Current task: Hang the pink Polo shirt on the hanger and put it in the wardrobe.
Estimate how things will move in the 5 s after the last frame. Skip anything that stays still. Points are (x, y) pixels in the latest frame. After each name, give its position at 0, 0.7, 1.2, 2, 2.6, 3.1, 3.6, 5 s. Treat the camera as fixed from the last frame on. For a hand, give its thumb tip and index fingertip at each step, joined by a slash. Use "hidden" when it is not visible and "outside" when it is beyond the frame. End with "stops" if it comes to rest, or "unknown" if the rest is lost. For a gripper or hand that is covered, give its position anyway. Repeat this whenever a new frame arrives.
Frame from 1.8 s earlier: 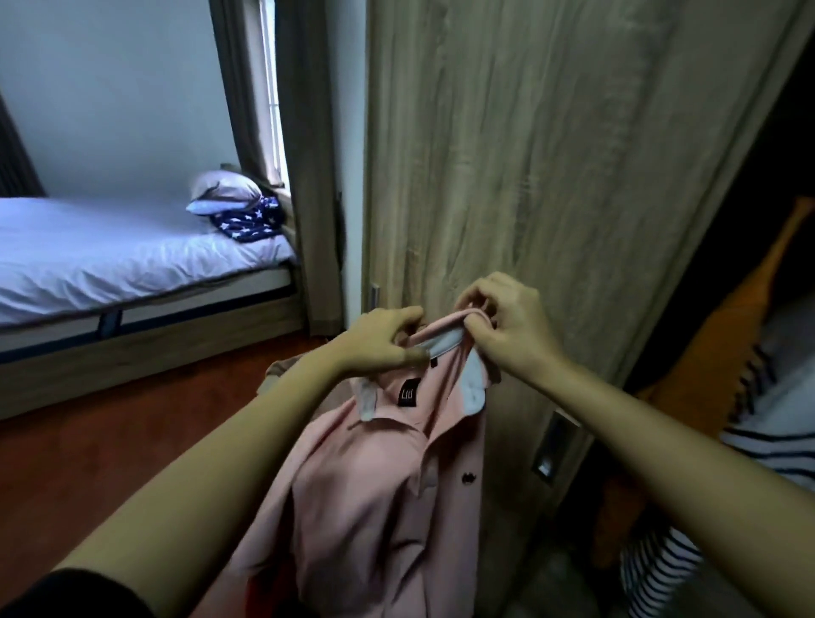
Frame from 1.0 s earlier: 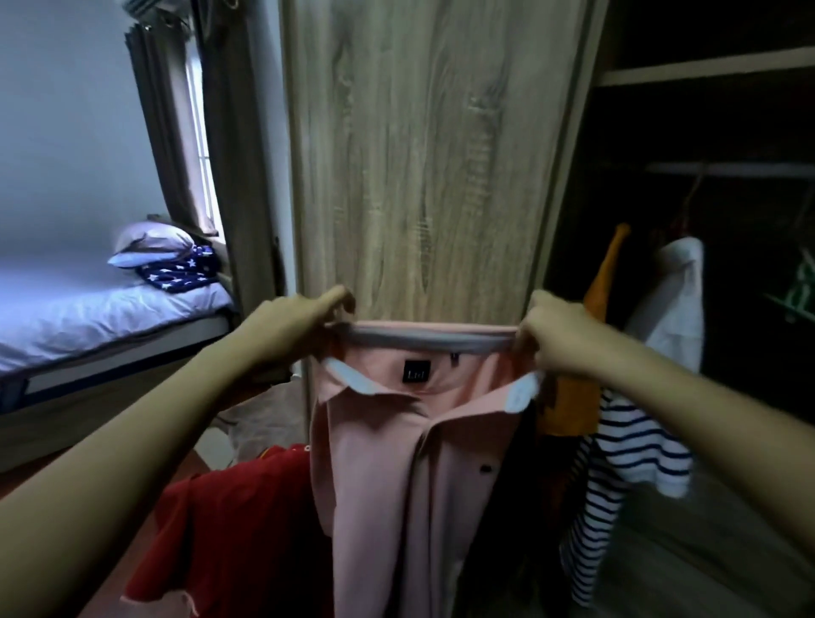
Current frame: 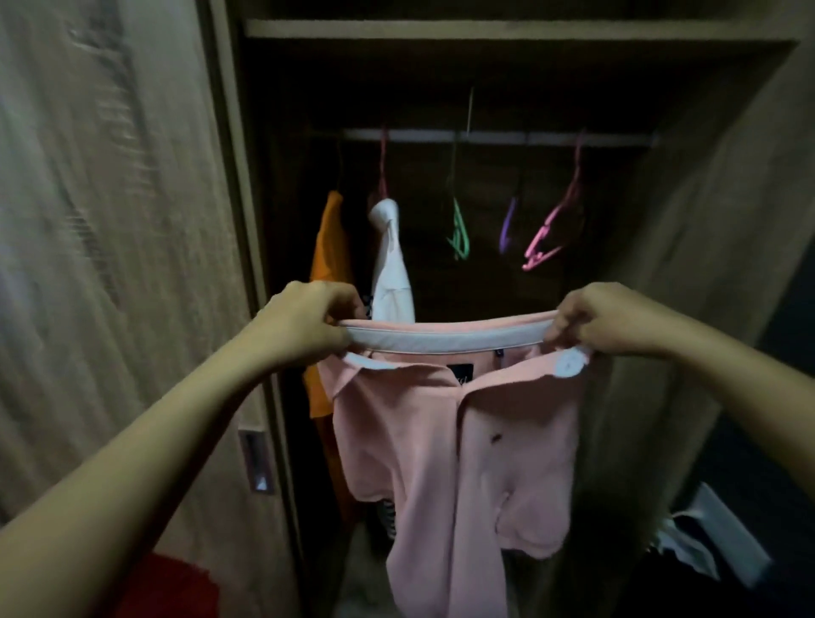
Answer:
pink polo shirt: (458, 459) (551, 401) (546, 378) (506, 411) (460, 438) (470, 453) (523, 411) (486, 428)
green plastic hanger: (457, 227) (458, 206) (472, 224) (404, 279) (362, 363) (409, 339) (403, 280) (481, 289)
left hand: (347, 338)/(362, 324) (468, 210)/(438, 205) (482, 197)/(451, 210) (398, 280)/(389, 247) (330, 376)/(341, 358) (376, 354)/(384, 338) (421, 407)/(415, 393) (397, 304)/(379, 297)
right hand: (577, 333)/(545, 339) (571, 267)/(542, 274) (595, 254)/(567, 256) (531, 304)/(518, 307) (488, 316)/(478, 316) (432, 283)/(463, 296) (450, 205)/(490, 241) (524, 259)/(510, 249)

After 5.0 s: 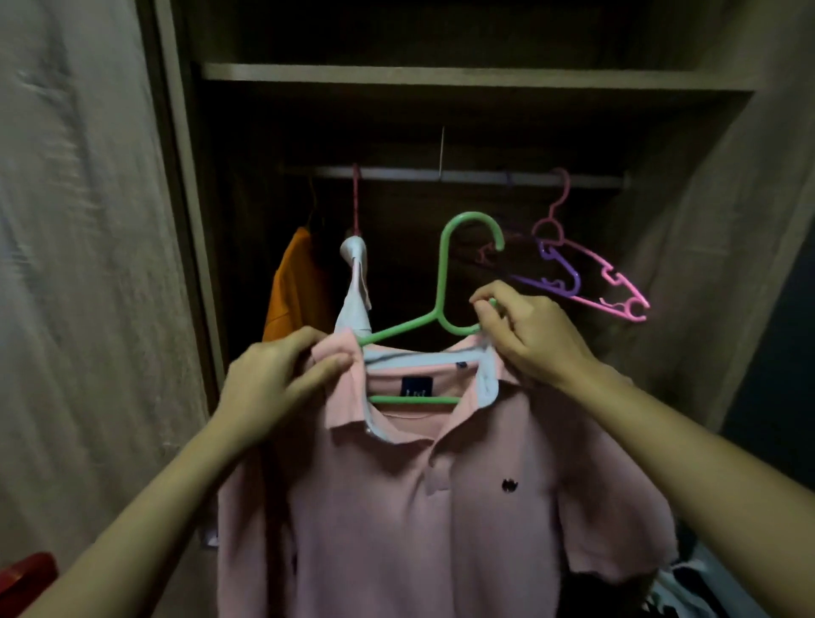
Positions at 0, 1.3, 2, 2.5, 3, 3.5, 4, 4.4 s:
pink polo shirt: (439, 497) (399, 466) (407, 475) (409, 468) (418, 459) (438, 442) (435, 354) (416, 349)
green plastic hanger: (439, 338) (403, 300) (403, 312) (408, 311) (435, 310) (467, 248) (415, 213) (415, 215)
left hand: (343, 357)/(332, 345) (286, 343)/(290, 319) (312, 336)/(280, 349) (308, 356)/(298, 348) (338, 353)/(306, 367) (441, 282)/(430, 324) (359, 301)/(350, 264) (370, 295)/(371, 260)
right hand: (483, 308)/(473, 295) (531, 324)/(538, 338) (534, 329)/(521, 342) (523, 323)/(515, 331) (503, 302)/(497, 277) (426, 239)/(438, 260) (405, 246)/(399, 229) (405, 253)/(399, 250)

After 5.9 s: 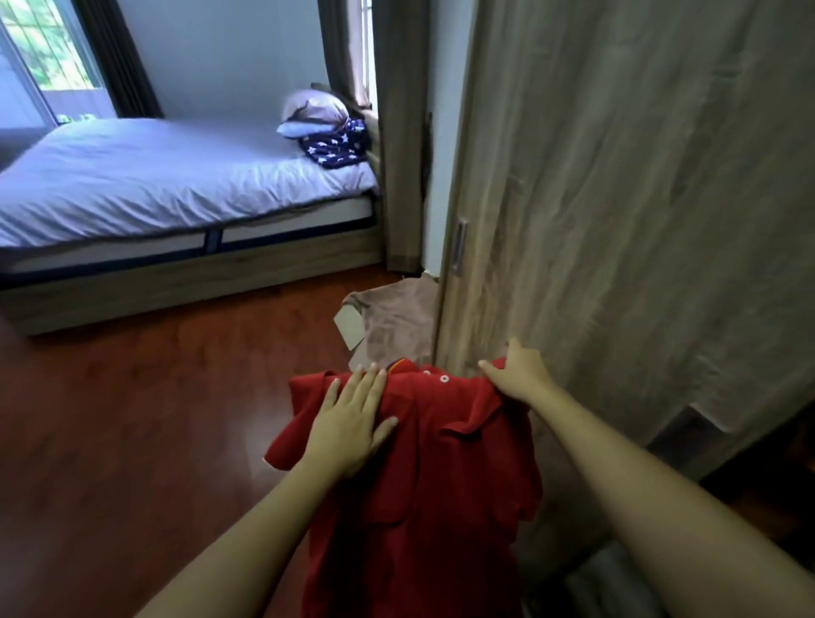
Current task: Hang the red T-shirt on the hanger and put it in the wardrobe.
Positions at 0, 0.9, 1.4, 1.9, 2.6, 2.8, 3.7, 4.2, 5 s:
red T-shirt with yellow-trimmed collar: (420, 491) (660, 533) outside hidden hidden hidden hidden hidden hidden
left hand: (392, 420)/(373, 393) (665, 354)/(611, 328) outside/(754, 182) outside outside unknown
right hand: (483, 360)/(509, 349) outside outside unknown

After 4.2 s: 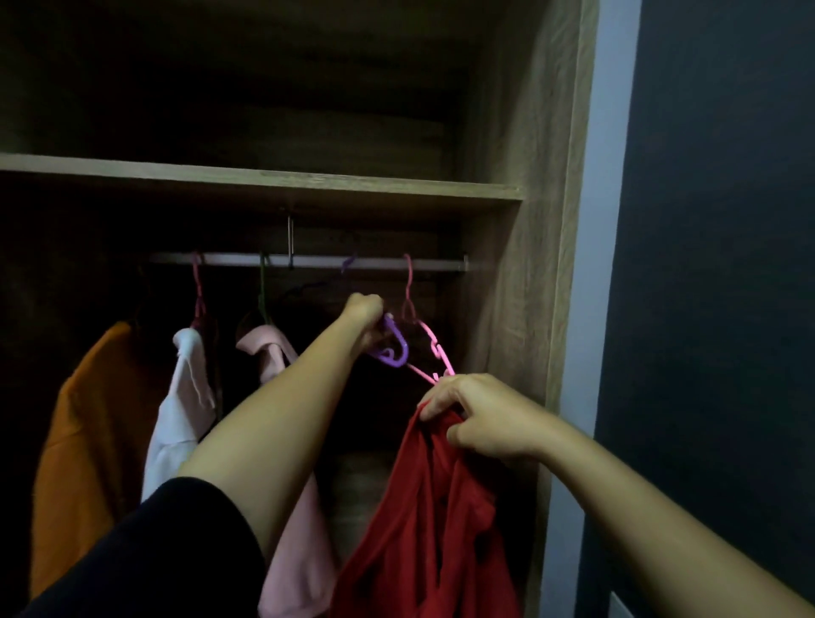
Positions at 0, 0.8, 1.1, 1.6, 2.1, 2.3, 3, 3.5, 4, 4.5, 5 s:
red T-shirt with yellow-trimmed collar: (430, 529) outside outside outside outside outside outside outside outside outside outside
purple plastic hanger: (369, 325) (92, 528) outside outside (144, 593) (154, 554) (215, 588) (109, 589) (90, 583) (129, 557) (320, 418)
left hand: (380, 313)/(388, 304) outside outside outside outside outside outside outside outside outside (236, 530)/(214, 517)
right hand: (455, 427)/(415, 414) (388, 490)/(377, 458) (359, 517)/(354, 474) (111, 607)/(150, 527) (156, 541)/(226, 528) (167, 516)/(239, 502) (233, 574)/(278, 545) (262, 558)/(273, 521) (268, 554)/(267, 529) (244, 532)/(278, 483) (291, 429)/(288, 459)

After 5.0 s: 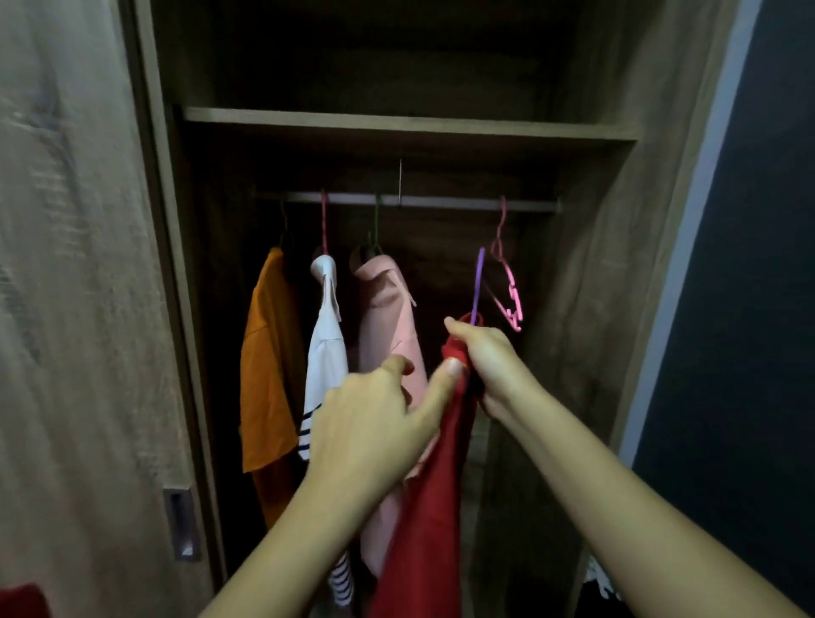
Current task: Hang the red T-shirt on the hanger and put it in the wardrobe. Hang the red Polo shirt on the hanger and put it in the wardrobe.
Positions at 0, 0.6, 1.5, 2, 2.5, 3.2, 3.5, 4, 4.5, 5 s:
red T-shirt with yellow-trimmed collar: (430, 510) (476, 375) (476, 338) stops
red polo shirt with gold logo: (20, 601) (20, 601) (20, 601) (20, 601) (20, 601) outside outside outside (159, 555) (374, 545)
purple plastic hanger: (475, 312) (459, 247) (441, 229) stops
left hand: (456, 361)/(416, 365) (395, 303)/(390, 271) (391, 282)/(379, 269) (31, 391)/(27, 383) outside outside outside outside outside (203, 379)/(228, 364)
right hand: (441, 324)/(444, 343) (445, 266)/(450, 269) (404, 226)/(403, 213) (102, 375)/(95, 374) outside outside outside outside (343, 362)/(315, 349) (475, 379)/(443, 371)

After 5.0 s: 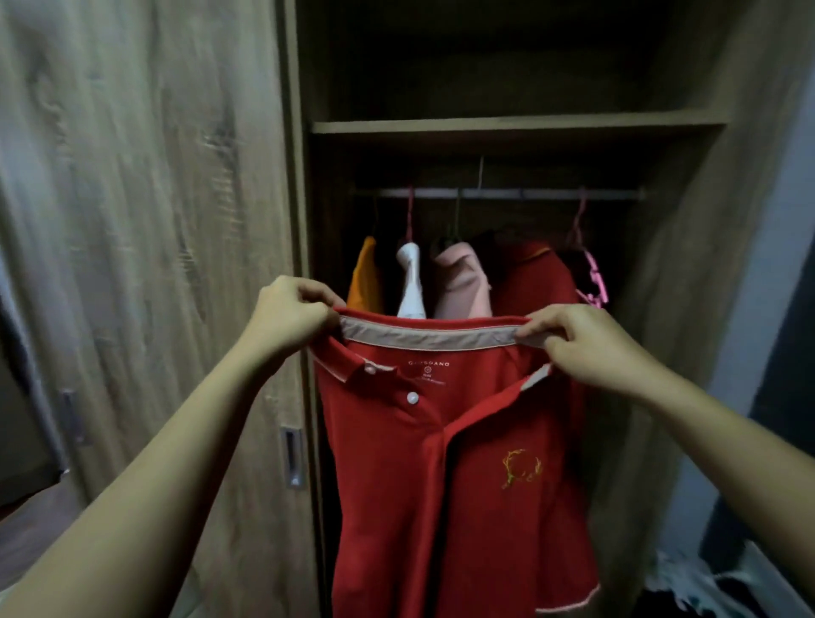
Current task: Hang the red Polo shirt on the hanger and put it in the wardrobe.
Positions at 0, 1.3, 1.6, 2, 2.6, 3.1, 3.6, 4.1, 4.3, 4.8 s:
red polo shirt with gold logo: (452, 471) (645, 384) (636, 369) (619, 411) (565, 468) (535, 481) (527, 514) (534, 519) (526, 521) (475, 509)
pink plastic hanger: (586, 268) (589, 258) (605, 251) (579, 233) (444, 324) (473, 397) (446, 371) (491, 374) (506, 377) (472, 368)
left hand: (333, 321)/(349, 312) (619, 254)/(617, 262) (618, 239)/(624, 239) (576, 220)/(588, 218) (400, 313)/(402, 323) (434, 390)/(434, 393) (419, 399)/(417, 375) (396, 464)/(391, 461) (372, 440)/(373, 435) (345, 381)/(355, 369)
right hand: (545, 338)/(516, 331) (663, 311)/(624, 299) (658, 312)/(621, 301) (641, 334)/(604, 323) (603, 368)/(594, 367) (507, 367)/(492, 353) (464, 327)/(488, 338) (516, 329)/(543, 345) (532, 343)/(556, 357) (494, 346)/(520, 357)

